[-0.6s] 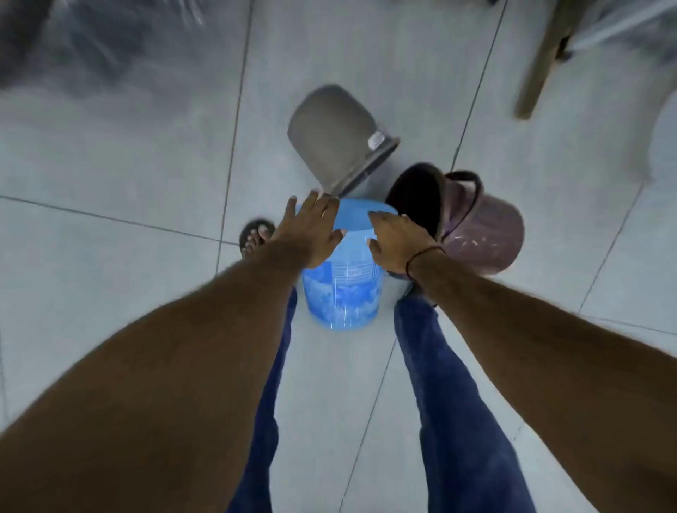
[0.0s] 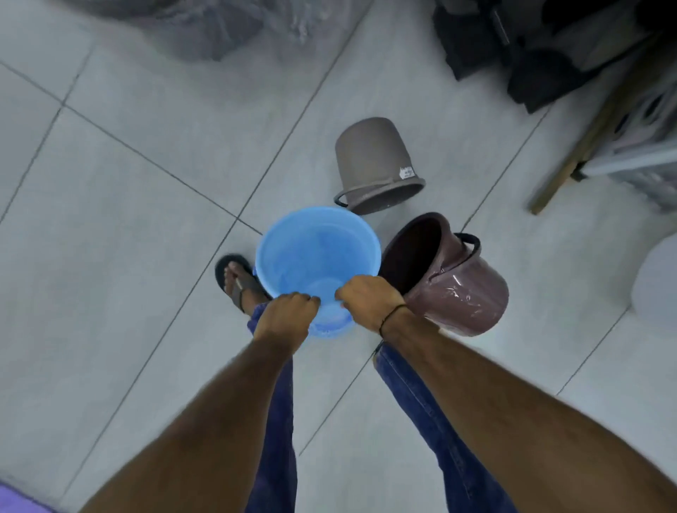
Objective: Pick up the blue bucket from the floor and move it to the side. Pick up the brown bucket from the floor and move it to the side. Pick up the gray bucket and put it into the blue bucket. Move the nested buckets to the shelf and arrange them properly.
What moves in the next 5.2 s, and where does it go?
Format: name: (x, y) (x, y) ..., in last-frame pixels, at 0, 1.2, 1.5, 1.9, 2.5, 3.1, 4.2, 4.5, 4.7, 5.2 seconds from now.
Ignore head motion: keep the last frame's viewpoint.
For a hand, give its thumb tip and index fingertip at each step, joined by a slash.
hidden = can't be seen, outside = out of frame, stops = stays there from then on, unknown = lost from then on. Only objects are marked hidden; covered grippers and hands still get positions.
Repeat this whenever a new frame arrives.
blue plastic bucket: (318, 264) (269, 285) (269, 285) (269, 285) (269, 285) (269, 285) (269, 285) (269, 285) (290, 299) (302, 286)
dark brown plastic bucket: (446, 277) (435, 279) (450, 266) (504, 240) (506, 265) (499, 265) stops
small gray plastic bucket: (378, 166) (378, 166) (378, 166) (378, 166) (378, 166) (376, 161) (267, 302) (270, 304) (272, 302) (290, 298)
left hand: (291, 338)/(307, 320) (411, 299)/(411, 292) (452, 298)/(451, 293) (462, 290)/(466, 289) (441, 239)/(460, 239) (378, 161)/(378, 169) (224, 362)/(241, 353) (241, 352)/(238, 337) (228, 333)/(228, 333) (234, 319)/(236, 316)
right hand: (351, 303)/(344, 300) (431, 284)/(428, 278) (482, 285)/(482, 283) (497, 308)/(494, 306) (446, 285)/(453, 274) (348, 195)/(348, 191) (308, 354)/(300, 350) (301, 343)/(301, 342) (312, 307)/(329, 298) (340, 295)/(351, 290)

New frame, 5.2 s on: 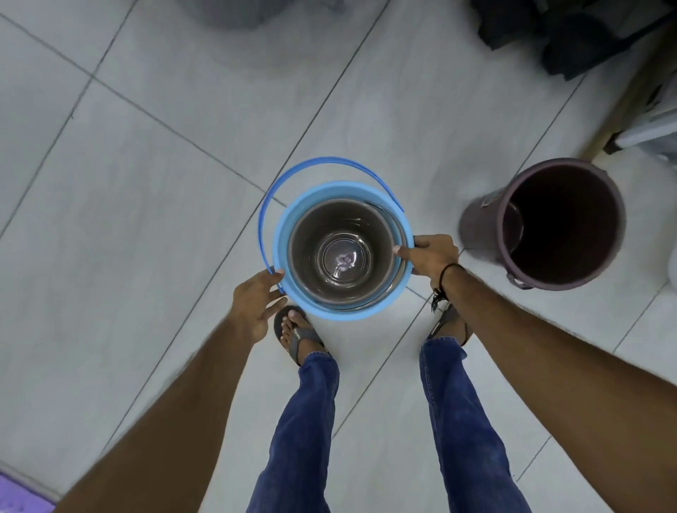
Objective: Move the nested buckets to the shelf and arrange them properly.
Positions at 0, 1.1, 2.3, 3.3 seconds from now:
blue plastic bucket: (342, 252) (553, 239) outside hidden
dark brown plastic bucket: (548, 224) hidden outside hidden
small gray plastic bucket: (342, 252) (608, 232) hidden hidden
left hand: (284, 272)/(284, 271) (547, 231)/(533, 222) unknown
right hand: (393, 249)/(402, 245) (669, 258)/(664, 259) unknown

